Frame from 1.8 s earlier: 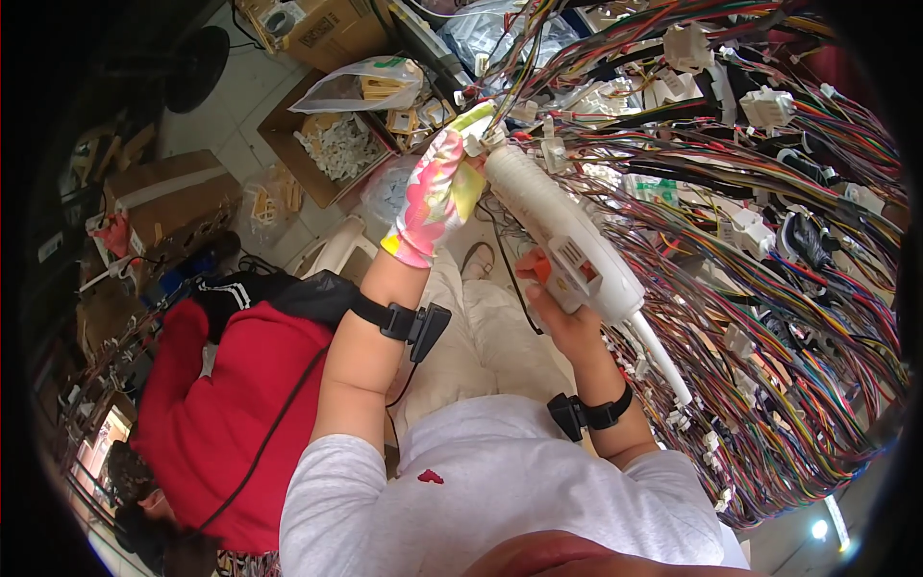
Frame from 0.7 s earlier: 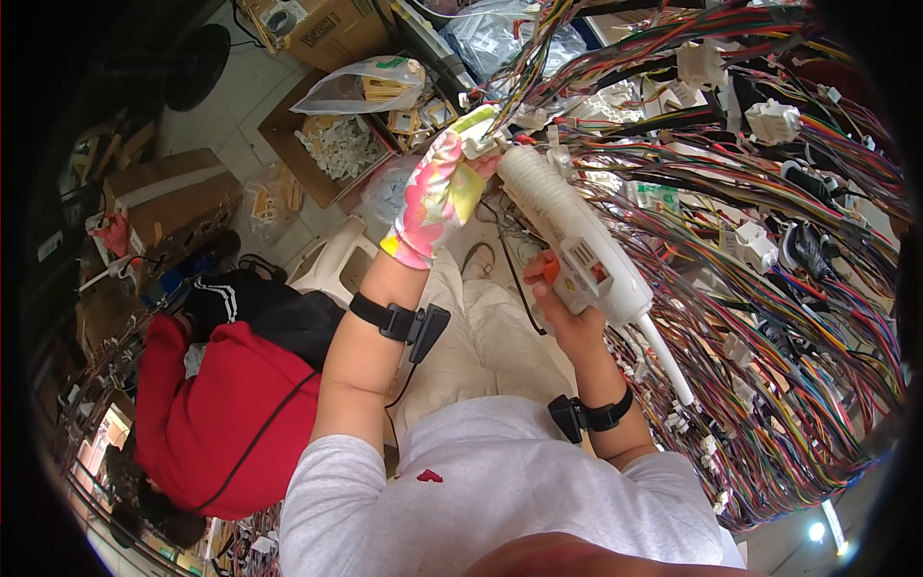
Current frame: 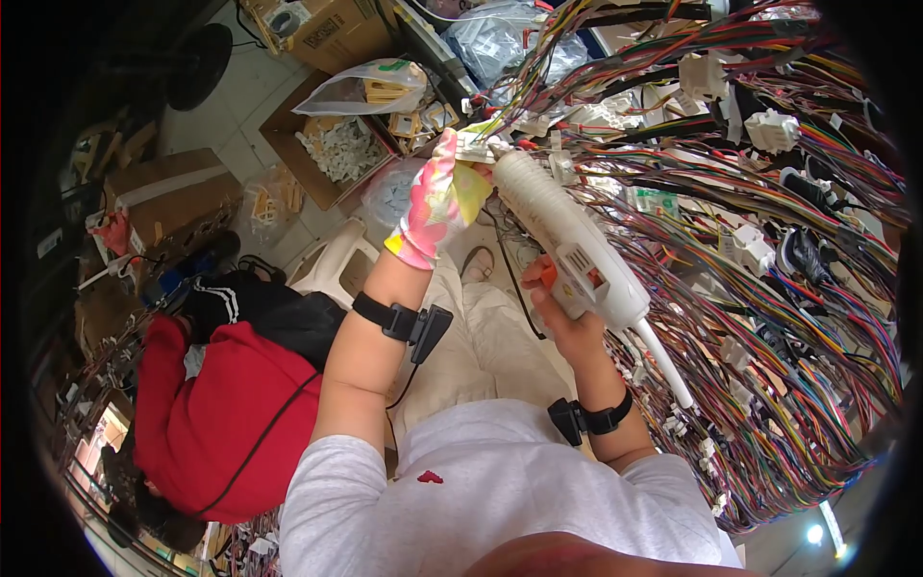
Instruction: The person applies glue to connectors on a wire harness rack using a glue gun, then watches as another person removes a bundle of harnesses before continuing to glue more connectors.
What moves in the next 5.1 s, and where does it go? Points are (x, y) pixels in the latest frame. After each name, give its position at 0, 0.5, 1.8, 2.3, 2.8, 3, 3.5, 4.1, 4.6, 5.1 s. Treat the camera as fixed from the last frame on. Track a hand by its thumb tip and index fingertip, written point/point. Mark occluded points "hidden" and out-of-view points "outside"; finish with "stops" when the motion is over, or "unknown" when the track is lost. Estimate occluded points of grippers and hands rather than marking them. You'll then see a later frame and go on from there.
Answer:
white hot glue gun: (573, 247) (571, 247) (600, 310) (657, 406) (659, 424) (665, 430) (645, 415) (634, 402) (646, 378) (669, 388)
left hand: (448, 132)/(492, 127) (446, 133)/(495, 131) (335, 143)/(341, 127) unknown
right hand: (533, 295)/(541, 265) (532, 295)/(539, 266) (571, 366)/(581, 326) (623, 427)/(641, 411) (626, 452)/(649, 423) (630, 456)/(643, 443) (612, 441)/(641, 415) (599, 434)/(636, 401) (564, 453)/(576, 401) (583, 483)/(588, 397)

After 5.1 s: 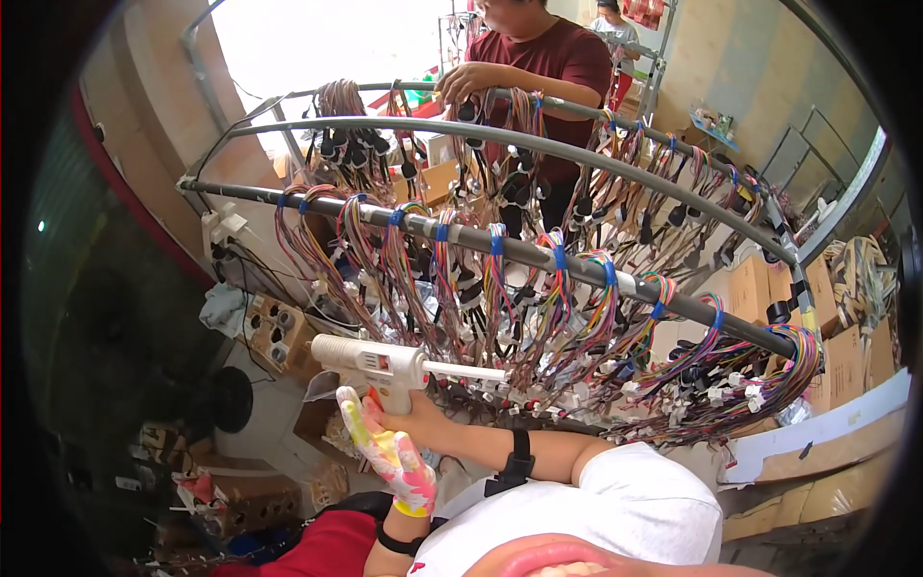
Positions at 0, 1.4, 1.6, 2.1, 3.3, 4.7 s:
white hot glue gun: (379, 364) (407, 364) (409, 365) (415, 360) (349, 366) (359, 373)
left hand: (404, 438)/(349, 408) (397, 411)/(366, 383) (403, 408)/(370, 381) (335, 420)/(349, 378) (329, 440)/(335, 428) (373, 420)/(374, 415)
right hand: (374, 418)/(376, 395) (391, 426)/(382, 394) (392, 426)/(385, 392) (397, 422)/(386, 385) (376, 405)/(363, 377) (380, 404)/(376, 387)

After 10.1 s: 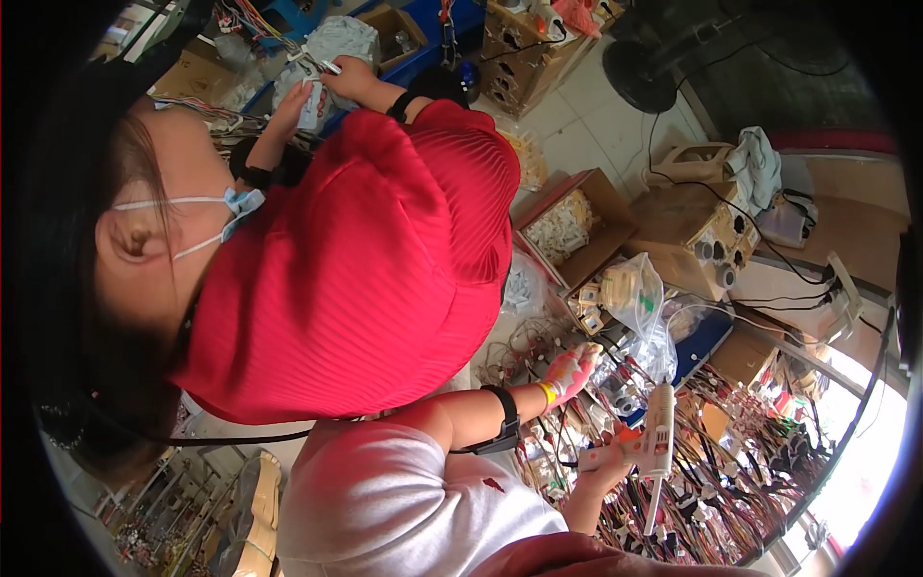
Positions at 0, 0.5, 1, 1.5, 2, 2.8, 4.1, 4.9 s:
white hot glue gun: (655, 434) (655, 433) (656, 433) (651, 443) (624, 457) (621, 464) (592, 457) (601, 455)
left hand: (595, 353)/(598, 349) (596, 355)/(598, 354) (595, 353)/(599, 351) (575, 334)/(576, 341) (586, 330)/(588, 337) (616, 366)/(622, 359) (653, 374)/(649, 381) (635, 369)/(641, 366)
right hand: (616, 441)/(628, 428) (615, 441)/(631, 428) (617, 440)/(629, 427) (610, 445)/(622, 437) (593, 457)/(607, 450) (593, 462)/(606, 456) (570, 454)/(577, 447) (578, 453)/(587, 443)

